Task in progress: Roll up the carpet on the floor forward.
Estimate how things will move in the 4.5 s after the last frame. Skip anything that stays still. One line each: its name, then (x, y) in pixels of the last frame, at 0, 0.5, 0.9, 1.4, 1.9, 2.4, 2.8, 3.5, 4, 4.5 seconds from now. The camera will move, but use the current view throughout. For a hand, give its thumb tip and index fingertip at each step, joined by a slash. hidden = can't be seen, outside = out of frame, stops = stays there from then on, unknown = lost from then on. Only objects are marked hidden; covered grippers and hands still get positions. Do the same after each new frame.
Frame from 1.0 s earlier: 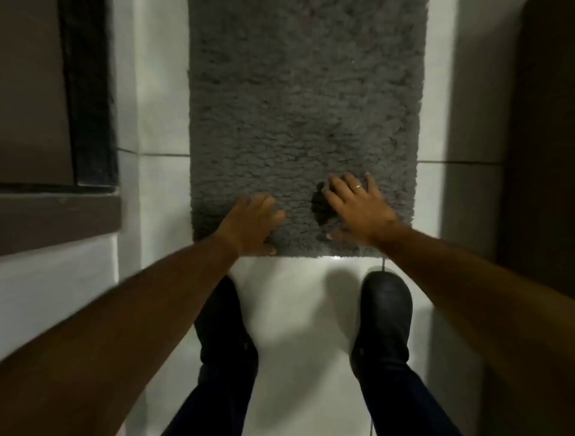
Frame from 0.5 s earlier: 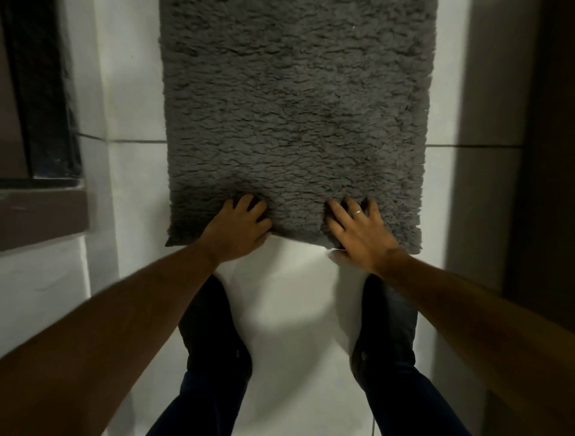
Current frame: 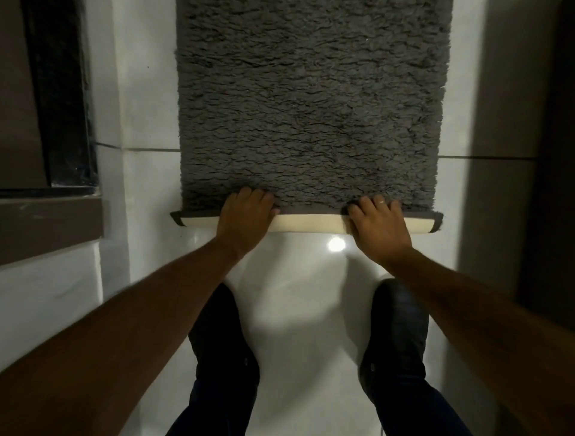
gray shaggy carpet with cream backing: (310, 112) (311, 117) (311, 112) (310, 115) (309, 106) (310, 93) (309, 124) (306, 93) (309, 158) (308, 148)
left hand: (273, 211)/(262, 208) (254, 222)/(257, 206) (254, 203)/(254, 196) (276, 241)/(263, 211) (279, 200)/(256, 146) (252, 177)/(243, 149) (255, 260)/(258, 222) (255, 195)/(244, 141) (247, 238)/(249, 197) (253, 231)/(239, 164)
right hand: (354, 224)/(357, 212) (365, 217)/(367, 204) (366, 215)/(366, 204) (359, 202)/(364, 199) (337, 191)/(365, 145) (356, 180)/(371, 142) (356, 248)/(360, 215) (343, 182)/(365, 127) (344, 238)/(358, 196) (341, 166)/(367, 129)

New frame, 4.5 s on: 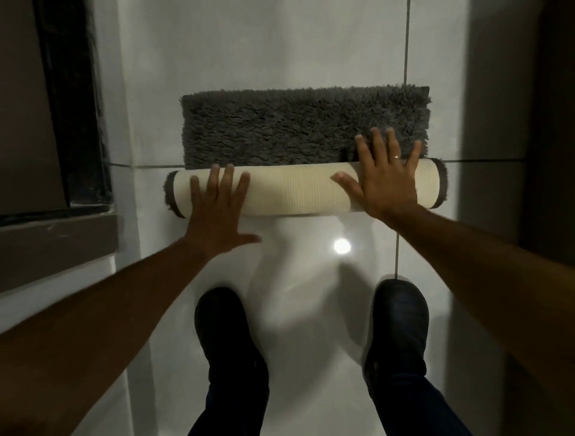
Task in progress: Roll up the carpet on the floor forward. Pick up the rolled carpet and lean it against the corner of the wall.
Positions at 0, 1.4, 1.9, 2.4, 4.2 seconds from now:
gray shaggy carpet with cream backing: (305, 160) (288, 210) (277, 201) outside hidden
left hand: (257, 239)/(242, 177) (255, 235)/(244, 192) (264, 229)/(266, 171) unknown
right hand: (337, 176)/(361, 140) (314, 200)/(321, 161) (278, 236)/(276, 154) outside unknown

